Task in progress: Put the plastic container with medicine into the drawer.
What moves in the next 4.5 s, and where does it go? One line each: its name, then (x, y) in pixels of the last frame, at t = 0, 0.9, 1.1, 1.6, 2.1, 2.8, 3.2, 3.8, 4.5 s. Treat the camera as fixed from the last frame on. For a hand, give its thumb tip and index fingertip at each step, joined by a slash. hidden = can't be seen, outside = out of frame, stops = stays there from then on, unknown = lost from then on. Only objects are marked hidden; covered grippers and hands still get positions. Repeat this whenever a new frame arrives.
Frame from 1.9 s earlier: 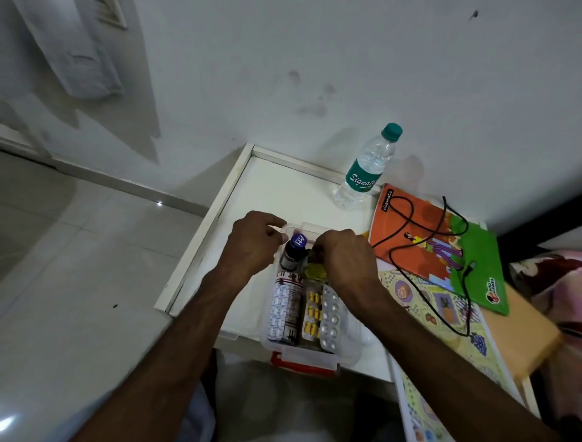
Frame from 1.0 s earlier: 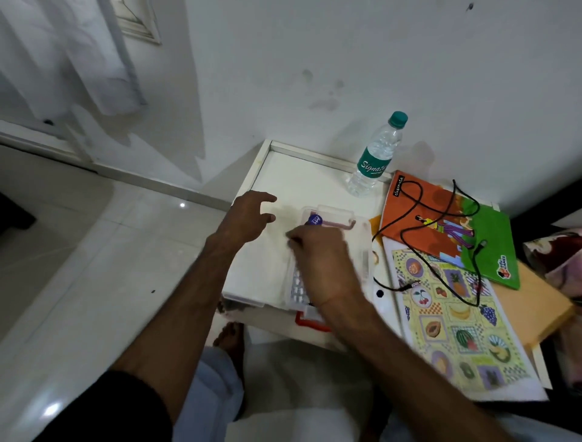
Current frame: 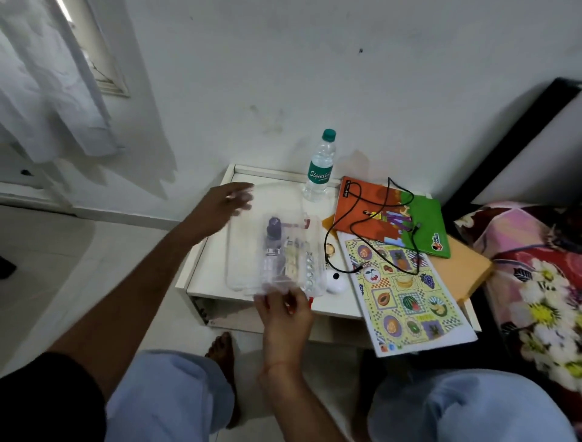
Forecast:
transparent plastic container with red latches: (293, 260) (263, 261) (262, 260) (263, 261) (260, 258) (258, 246) (243, 247) (248, 249) (256, 279)
clear plastic lid: (266, 237) (265, 246) (263, 245) (264, 247) (262, 245) (258, 238) (243, 241) (249, 244) (255, 275)
light wooden drawer: (255, 319) (255, 319) (255, 319) (255, 319) (255, 319) (255, 319) (255, 319) (312, 341) (317, 365)
left hand: (242, 201)/(249, 193) (216, 241)/(214, 234) (225, 235)/(211, 242) (223, 241)/(215, 251) (226, 240)/(211, 240) (229, 237)/(220, 238) (217, 247)/(212, 236) (225, 251)/(220, 241) (228, 282)/(232, 273)
right hand: (268, 290)/(274, 283) (300, 259)/(308, 260) (301, 260)/(308, 259) (307, 260)/(310, 262) (310, 262)/(307, 257) (262, 265)/(291, 257) (308, 339)/(302, 341) (325, 365)/(322, 355) (308, 343)/(299, 364)

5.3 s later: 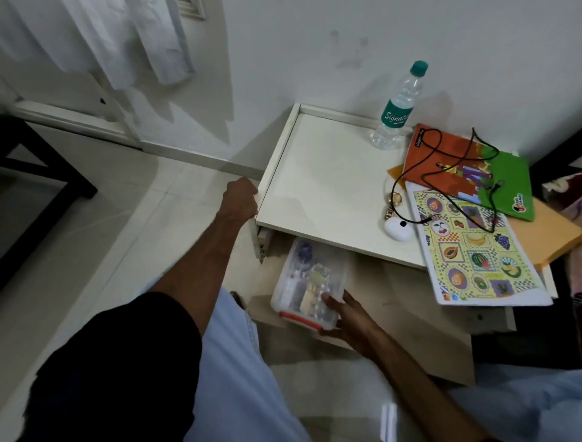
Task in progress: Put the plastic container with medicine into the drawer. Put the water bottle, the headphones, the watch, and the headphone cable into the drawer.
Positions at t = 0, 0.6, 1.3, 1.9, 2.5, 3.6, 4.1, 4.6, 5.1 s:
transparent plastic container with red latches: (310, 284) (289, 268) (297, 272) stops
clear plastic lid: (310, 281) (289, 265) (296, 270) stops
water bottle with green label: (397, 109) (397, 109) (397, 109) (398, 108) (375, 228) (330, 274) stops
left hand: (256, 212)/(251, 193) (257, 211)/(253, 193) (331, 229)/(334, 183) (327, 232)/(330, 184) (334, 230)/(328, 189) (330, 230)/(326, 197) stops
right hand: (321, 296)/(324, 288) (302, 267)/(320, 259) (404, 154)/(410, 146) (379, 127)/(401, 127) (357, 252)/(372, 239) (325, 286)/(338, 279) (329, 285)/(346, 280) (351, 275)/(351, 276) (386, 230)/(406, 217)

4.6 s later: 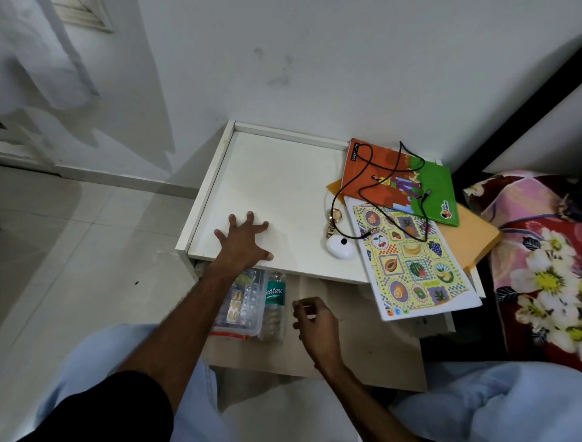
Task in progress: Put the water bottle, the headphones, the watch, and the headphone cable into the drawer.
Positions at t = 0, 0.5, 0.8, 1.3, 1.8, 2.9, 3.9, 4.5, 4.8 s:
white earbuds case: (341, 246) (339, 245) (328, 266) (295, 316) (292, 318) (295, 321) stops
gold wristwatch: (334, 220) (334, 220) (334, 220) (334, 220) (334, 220) (326, 256) (347, 327) (342, 327) (345, 321)
left hand: (272, 255)/(266, 220) (272, 257)/(265, 221) (271, 258)/(264, 222) (270, 256)/(263, 220) (270, 256)/(263, 220) (310, 244)/(300, 232) (357, 343)/(352, 328) (354, 336)/(343, 315) (349, 349)/(334, 327)
right hand: (296, 301)/(297, 302) (326, 250)/(345, 234) (315, 282)/(330, 259) (293, 329)/(298, 309) (292, 333)/(295, 307) (341, 248)/(339, 250) (356, 334)/(354, 320) (353, 319)/(347, 313) (350, 319)/(341, 317)

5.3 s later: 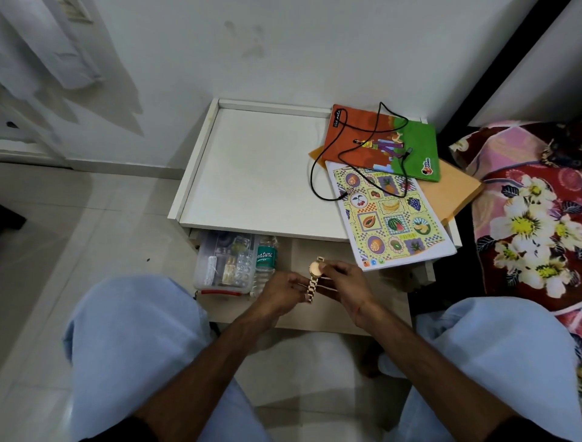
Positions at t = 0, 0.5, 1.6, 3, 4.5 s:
gold wristwatch: (315, 273) (315, 270) (296, 253) (287, 257) (299, 263)
fruit-patterned notebook: (389, 216) (389, 216) (389, 216) (389, 216) (376, 211)
left hand: (305, 299)/(309, 288) (312, 292)/(309, 281) (290, 262)/(295, 259) (257, 228)/(265, 200) (349, 237)/(347, 232)
right hand: (321, 266)/(316, 265) (320, 257)/(316, 258) (301, 248)/(302, 245) (292, 261)/(289, 254) (394, 193)/(389, 188)

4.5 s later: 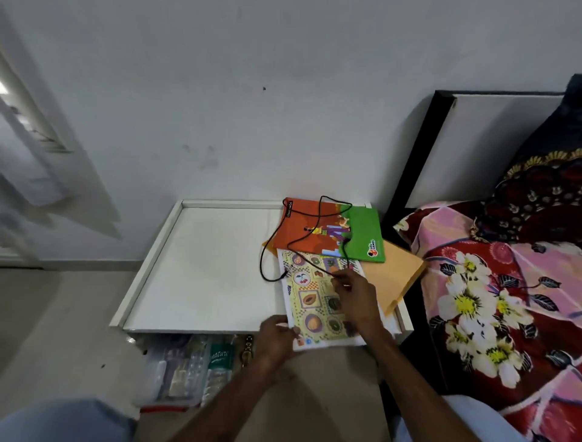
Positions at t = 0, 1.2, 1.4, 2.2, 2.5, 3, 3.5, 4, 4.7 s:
black cable: (305, 239) (294, 261) (286, 264) (270, 297) (287, 323) (268, 305) (299, 317) (282, 298) (248, 290)
fruit-patterned notebook: (323, 299) (302, 286) stops
left hand: (296, 331)/(294, 325) (228, 355)/(245, 371) (237, 360)/(266, 372) (266, 335)/(287, 322) (283, 349)/(321, 351) (272, 272)/(245, 220) (290, 322)/(313, 336) (237, 261)/(272, 248) (257, 276)/(247, 222)
right hand: (337, 281)/(332, 275) (306, 325)/(294, 320) (306, 323)/(299, 339) (303, 318)/(298, 315) (326, 294)/(317, 300) (292, 342)/(280, 350) (320, 308)/(319, 317) (296, 325)/(279, 347) (306, 320)/(288, 326)

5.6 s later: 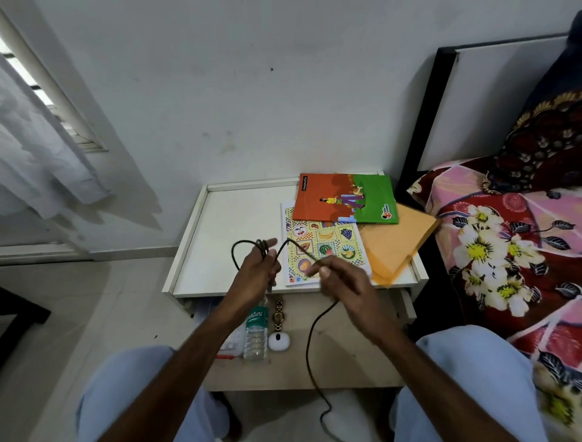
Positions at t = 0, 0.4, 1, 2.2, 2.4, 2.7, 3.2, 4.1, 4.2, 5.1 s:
black cable: (280, 251) (310, 279) (276, 287) (287, 329) (287, 326) (273, 333) (287, 343) (277, 331) (281, 329) (280, 319)
left hand: (273, 248)/(278, 240) (296, 261)/(330, 261) (271, 268)/(264, 242) (286, 315)/(311, 333) (271, 305)/(287, 321) (249, 311)/(258, 325) (270, 313)/(290, 326) (255, 314)/(267, 317) (261, 312)/(273, 316) (261, 322)/(280, 320)
right hand: (319, 268)/(308, 277) (341, 253)/(336, 268) (317, 275)/(312, 285) (306, 300)/(308, 298) (290, 298)/(284, 310) (278, 306)/(262, 327) (286, 326)/(287, 332) (327, 331)/(326, 343) (327, 318)/(325, 328) (262, 325)/(286, 301)

